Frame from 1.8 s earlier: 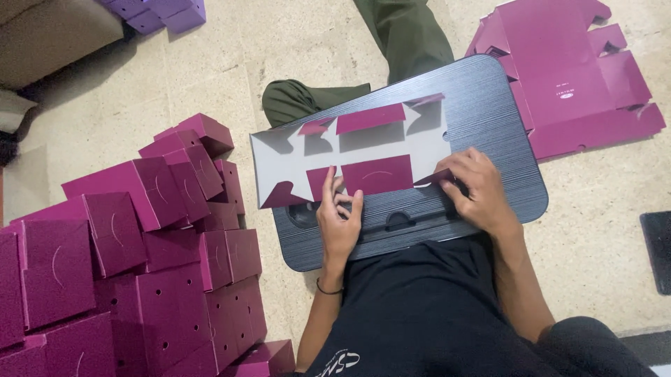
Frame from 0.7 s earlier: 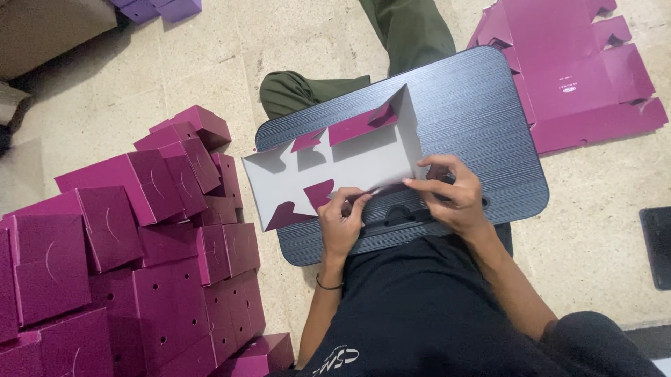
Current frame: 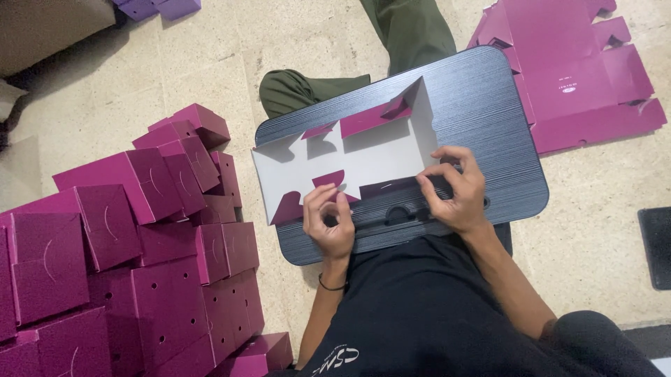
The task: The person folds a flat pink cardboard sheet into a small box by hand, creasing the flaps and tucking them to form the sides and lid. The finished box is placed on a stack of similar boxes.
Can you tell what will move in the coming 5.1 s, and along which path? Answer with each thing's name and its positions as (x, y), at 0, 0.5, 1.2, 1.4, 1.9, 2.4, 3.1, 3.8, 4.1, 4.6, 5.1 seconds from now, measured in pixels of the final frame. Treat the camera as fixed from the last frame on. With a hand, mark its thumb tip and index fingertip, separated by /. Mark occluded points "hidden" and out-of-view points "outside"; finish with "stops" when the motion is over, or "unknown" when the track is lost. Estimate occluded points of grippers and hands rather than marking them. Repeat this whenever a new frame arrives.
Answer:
pink cardboard box: (348, 155) (356, 146) (351, 154) (351, 148) (372, 138) (397, 148) (368, 148) (383, 142) (409, 126) (412, 128) (403, 123)
left hand: (340, 193)/(335, 188) (336, 190)/(317, 174) (354, 196)/(344, 190) (356, 194)/(354, 190) (384, 193)/(389, 180) (395, 216)/(373, 198) (344, 189)/(337, 184) (384, 196)/(379, 196) (391, 204)/(377, 207) (375, 214)/(389, 186) (379, 182)/(386, 163)
right hand: (420, 173)/(424, 178) (425, 173)/(432, 179) (420, 178)/(427, 183) (408, 192)/(414, 192) (402, 194)/(409, 192) (439, 163)/(450, 138) (431, 173)/(434, 169) (436, 164)/(440, 161) (458, 152)/(471, 157) (445, 175)/(437, 155) (425, 171)/(429, 165)

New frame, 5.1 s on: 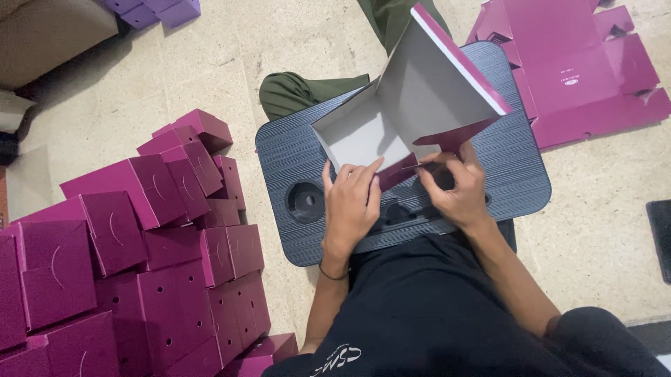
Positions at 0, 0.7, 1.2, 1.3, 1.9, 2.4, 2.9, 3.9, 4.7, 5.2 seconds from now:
pink cardboard box: (398, 120) (386, 124) (379, 126) (383, 122) (377, 132) (369, 133) (369, 135) (360, 143) (383, 138) (381, 146)
left hand: (376, 180)/(383, 161) (377, 179)/(385, 176) (377, 187)/(385, 174) (384, 207)/(378, 190) (370, 201)/(358, 208) (369, 198)/(366, 196) (359, 193)/(350, 169) (370, 195)/(350, 188) (342, 183)/(298, 157) (318, 143)/(312, 116)
right hand: (422, 168)/(425, 162) (417, 167)/(408, 163) (410, 172)/(405, 170) (413, 172)/(409, 172) (415, 173)/(407, 173) (405, 176)/(401, 177) (419, 169)/(410, 173) (418, 170)/(416, 162) (433, 151)/(440, 122) (428, 115)/(429, 81)

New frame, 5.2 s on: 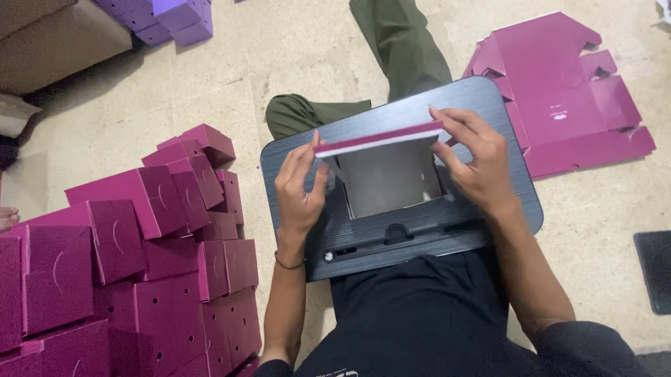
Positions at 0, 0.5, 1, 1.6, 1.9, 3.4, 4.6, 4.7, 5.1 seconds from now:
left hand: (326, 162)/(322, 136) (320, 153)/(317, 128) (323, 161)/(319, 131) (332, 182)/(329, 154) (336, 202)/(333, 175) (340, 209)/(339, 205) (343, 208)/(340, 203) (343, 207)/(342, 203) (341, 210)/(331, 199)
right hand: (430, 141)/(432, 110) (433, 128)/(425, 105) (438, 131)/(429, 108) (433, 159)/(430, 130) (448, 186)/(451, 158) (438, 187)/(437, 186) (441, 192)/(440, 188) (438, 195)/(438, 189) (438, 198)/(442, 185)

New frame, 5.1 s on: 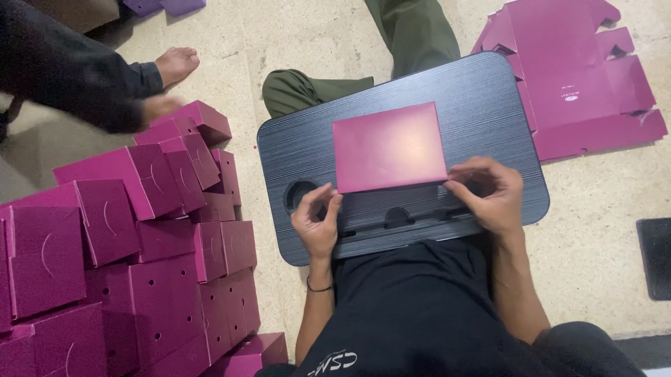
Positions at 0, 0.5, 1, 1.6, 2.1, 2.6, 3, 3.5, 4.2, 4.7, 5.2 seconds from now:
pink cardboard box: (389, 149) (391, 147) (393, 147) (394, 147) (394, 147) (392, 149) (393, 149) (391, 148) (386, 148) (385, 171) (380, 206)
left hand: (342, 194)/(332, 183) (346, 192)/(343, 188) (348, 194)/(350, 192) (349, 196)/(353, 196) (348, 195)/(351, 194) (351, 194)/(350, 193) (354, 194)/(351, 192) (351, 192)/(348, 191) (350, 190)/(352, 186) (345, 200)/(332, 172) (363, 247)/(303, 183)
right hand: (444, 183)/(450, 170) (448, 176)/(454, 176) (450, 175)/(457, 173) (454, 170)/(457, 173) (452, 170)/(455, 175) (455, 173)/(454, 177) (464, 156)/(474, 146) (431, 175)/(453, 146) (417, 184)/(441, 148) (424, 191)/(443, 170) (422, 234)/(445, 213)

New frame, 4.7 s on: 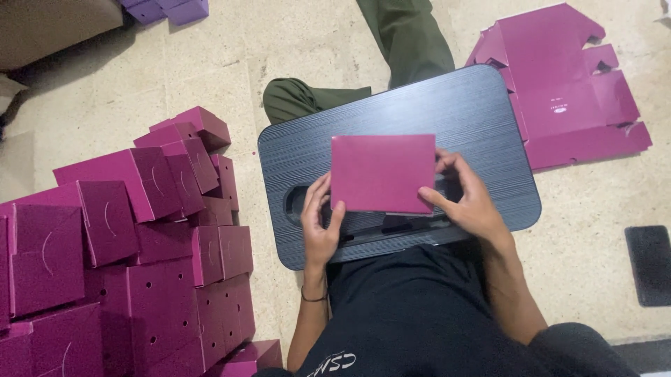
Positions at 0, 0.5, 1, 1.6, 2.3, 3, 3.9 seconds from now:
pink cardboard box: (383, 175) (378, 209) (385, 217) (385, 221) (387, 221) (387, 220) (368, 201)
left hand: (344, 203)/(331, 176) (361, 249)/(303, 186) (369, 252)/(330, 221) (358, 248)/(357, 228) (358, 247)/(351, 227) (357, 249)/(354, 229) (341, 235)/(318, 198)
right hand: (421, 194)/(439, 175) (418, 237)/(441, 216) (404, 238)/(408, 217) (410, 234)/(414, 225) (416, 227)/(419, 216) (413, 224)/(442, 202) (412, 240)/(404, 173)

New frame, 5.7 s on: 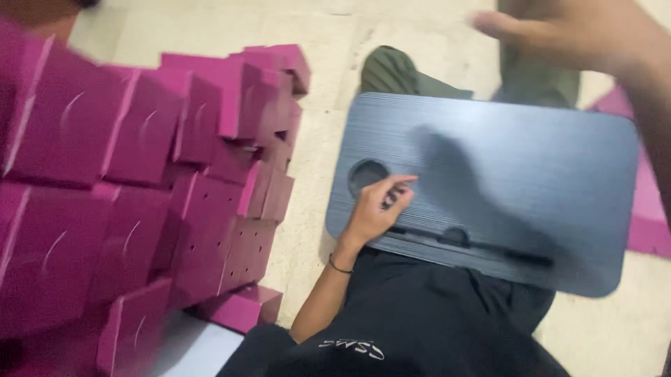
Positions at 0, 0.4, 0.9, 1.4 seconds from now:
left hand: (412, 195)/(416, 181) (427, 189)/(431, 178) (435, 184)/(438, 175) (439, 188)/(442, 180)
right hand: (513, 31)/(551, 44) outside (616, 230)/(651, 232) outside

